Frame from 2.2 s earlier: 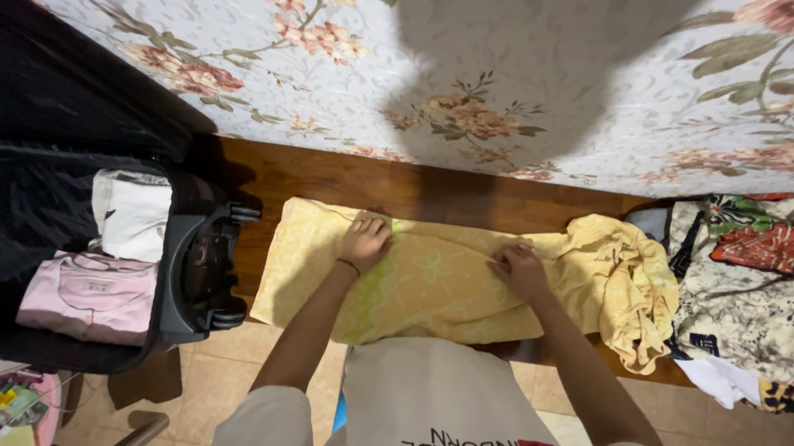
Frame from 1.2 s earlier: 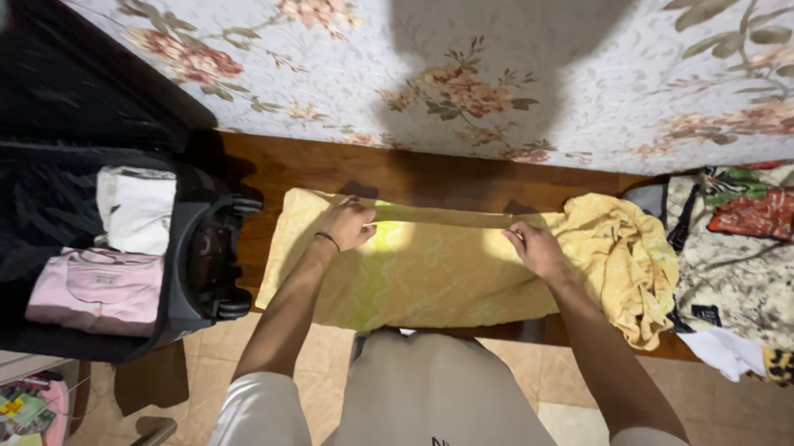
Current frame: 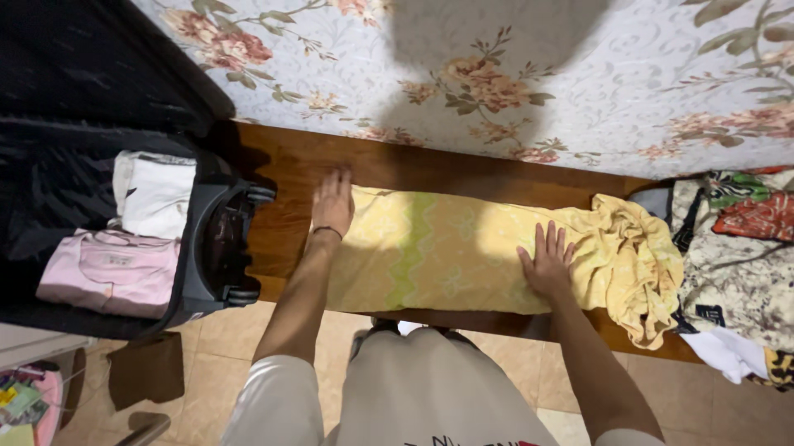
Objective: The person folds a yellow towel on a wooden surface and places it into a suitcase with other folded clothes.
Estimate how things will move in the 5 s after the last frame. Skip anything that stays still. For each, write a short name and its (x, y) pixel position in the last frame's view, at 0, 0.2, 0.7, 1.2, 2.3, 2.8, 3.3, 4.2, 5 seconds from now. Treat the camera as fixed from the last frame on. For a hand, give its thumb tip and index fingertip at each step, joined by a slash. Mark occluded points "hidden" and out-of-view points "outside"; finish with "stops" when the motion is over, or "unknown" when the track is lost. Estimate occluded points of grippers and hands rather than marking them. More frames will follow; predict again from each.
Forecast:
yellow patterned towel: (484, 258) (486, 259) (487, 253) (466, 247) (503, 254) (490, 245) (493, 244) (485, 240) (472, 234)
left hand: (349, 197)/(344, 175) (352, 198)/(349, 181) (398, 222)/(387, 194) (377, 220)/(366, 192) (558, 229)/(556, 228) (558, 244)/(563, 215) (542, 250)/(539, 217) (477, 228)/(478, 209) (397, 222)/(384, 201)
right hand: (521, 250)/(542, 224) (522, 251)/(543, 226) (524, 247)/(550, 223) (531, 265)/(540, 246) (652, 289)/(644, 283) (659, 261)/(659, 251) (673, 284)/(695, 269) (607, 272)/(614, 250) (527, 253)/(541, 231)

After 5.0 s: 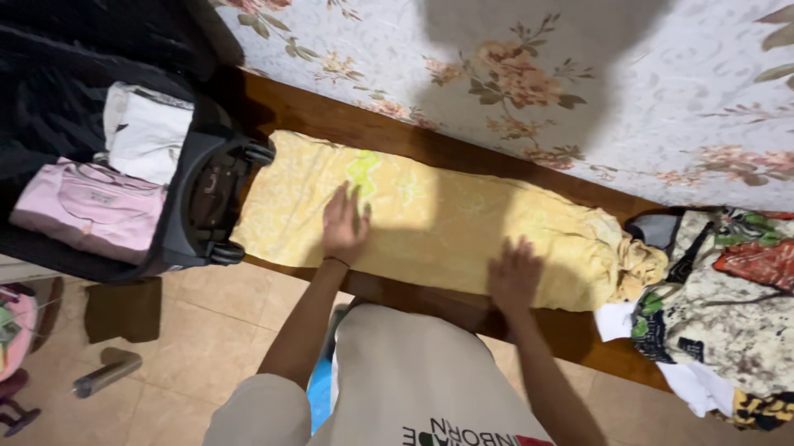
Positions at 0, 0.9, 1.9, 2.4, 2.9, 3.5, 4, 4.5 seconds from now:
yellow patterned towel: (440, 232) (453, 218) (403, 225) (389, 210) (399, 211) (407, 220) (430, 226) (428, 222)
left hand: (364, 210)/(354, 185) (302, 197)/(295, 190) (367, 231)/(360, 199) (323, 200)/(308, 168) (419, 273)/(428, 245) (470, 276)/(476, 248) (499, 275)/(505, 245) (503, 269)/(510, 237)
right hand: (495, 259)/(512, 238) (447, 221)/(468, 204) (382, 251)/(392, 228) (433, 261)/(453, 245) (548, 276)/(554, 270) (547, 291)/(557, 279) (587, 290)/(611, 265) (613, 281)/(620, 274)

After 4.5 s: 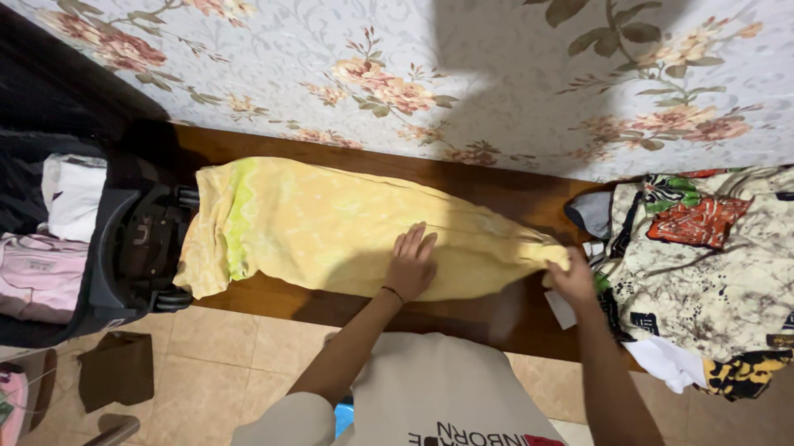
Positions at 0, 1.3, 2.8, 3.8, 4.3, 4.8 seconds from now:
yellow patterned towel: (360, 234) (371, 238) (348, 241) (342, 241) (345, 249) (307, 238)
left hand: (434, 267)/(433, 235) (456, 277)/(463, 258) (455, 320)/(474, 296) (433, 299)/(440, 266) (414, 298)/(421, 270) (377, 230)/(384, 226)
right hand: (548, 262)/(556, 255) (540, 255)/(539, 249) (432, 242)/(420, 215) (461, 246)/(474, 234) (461, 260)/(475, 243) (393, 266)/(398, 230)

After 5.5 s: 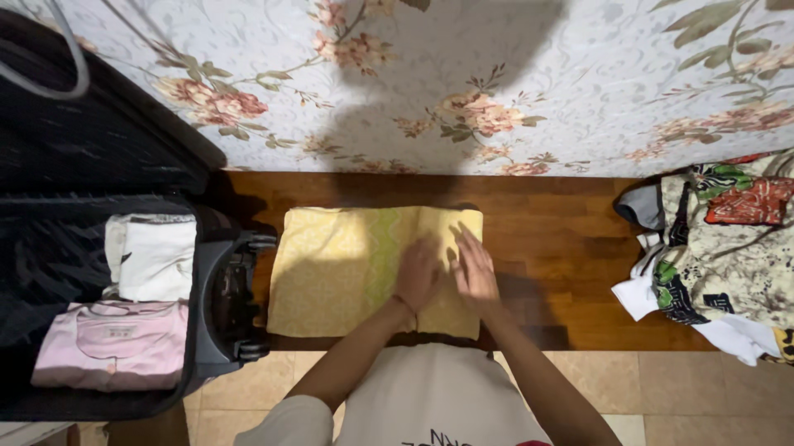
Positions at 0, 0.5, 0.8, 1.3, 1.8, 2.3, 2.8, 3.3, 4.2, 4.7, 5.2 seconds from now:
yellow patterned towel: (376, 271) (377, 262) (388, 259) (392, 261) (398, 263) (396, 262) (396, 265) (398, 270) (418, 269) (425, 263) (426, 260)
left hand: (444, 270)/(437, 249) (432, 302)/(431, 272) (425, 281)/(421, 250) (355, 226)/(345, 204) (332, 214)/(332, 195) (405, 250)/(399, 221) (377, 247)/(362, 221) (367, 255)/(351, 228) (428, 265)/(420, 237) (389, 225)/(370, 199) (397, 250)/(380, 225)
right hand: (454, 268)/(454, 240) (445, 256)/(448, 226) (437, 252)/(446, 219) (433, 254)/(439, 224) (436, 257)/(441, 228) (434, 248)/(441, 219) (431, 249)/(440, 219) (436, 258)/(443, 228) (466, 266)/(475, 238) (475, 260)/(481, 231) (472, 252)/(481, 225)

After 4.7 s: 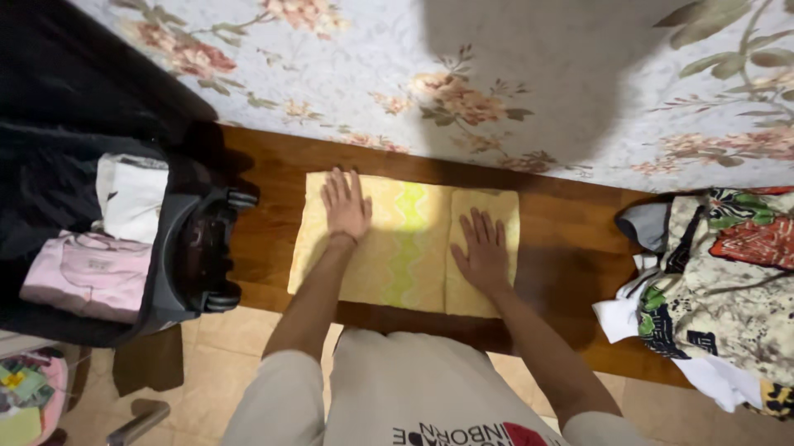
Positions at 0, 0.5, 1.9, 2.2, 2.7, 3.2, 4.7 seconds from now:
left hand: (375, 201)/(358, 173) (380, 228)/(364, 201) (426, 244)/(412, 214) (448, 301)/(463, 275) (456, 308)/(467, 278) (426, 269)/(421, 236) (404, 233)/(394, 217)
right hand: (455, 247)/(466, 217) (455, 238)/(467, 210) (438, 262)/(443, 232) (432, 232)/(424, 208) (415, 211)/(412, 179) (463, 259)/(481, 245) (426, 282)/(434, 254)

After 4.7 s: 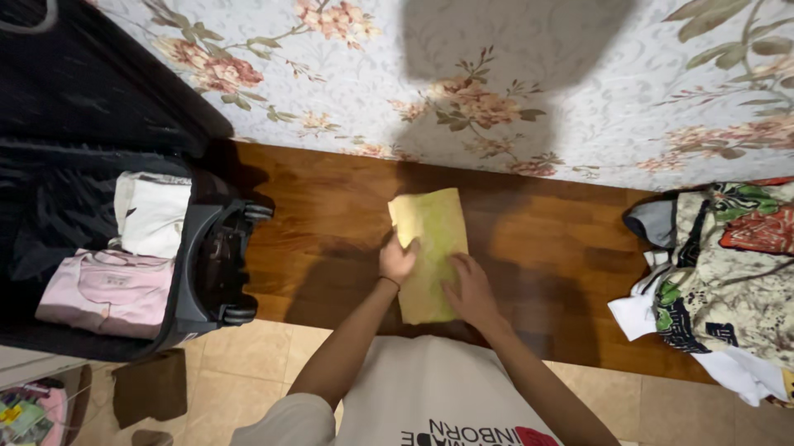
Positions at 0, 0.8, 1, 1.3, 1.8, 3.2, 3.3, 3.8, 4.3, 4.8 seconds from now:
yellow patterned towel: (431, 254) (433, 254) (441, 253) (443, 249) (449, 259) (441, 269) (442, 268) (435, 271) (423, 279) (419, 274)
left hand: (419, 237)/(408, 222) (427, 255)/(423, 224) (431, 274)/(422, 241) (446, 250)/(438, 220) (436, 256)/(425, 221) (394, 265)/(371, 244) (396, 266)/(377, 249) (399, 270)/(383, 256) (383, 275)/(363, 249) (411, 278)/(401, 246)
right hand: (443, 285)/(450, 256) (426, 280)/(440, 248) (447, 277)/(451, 243) (430, 255)/(443, 220) (472, 264)/(495, 237) (469, 272)/(504, 249) (469, 272)/(505, 248) (468, 274)/(487, 263) (464, 268)/(481, 247) (435, 270)/(447, 242)

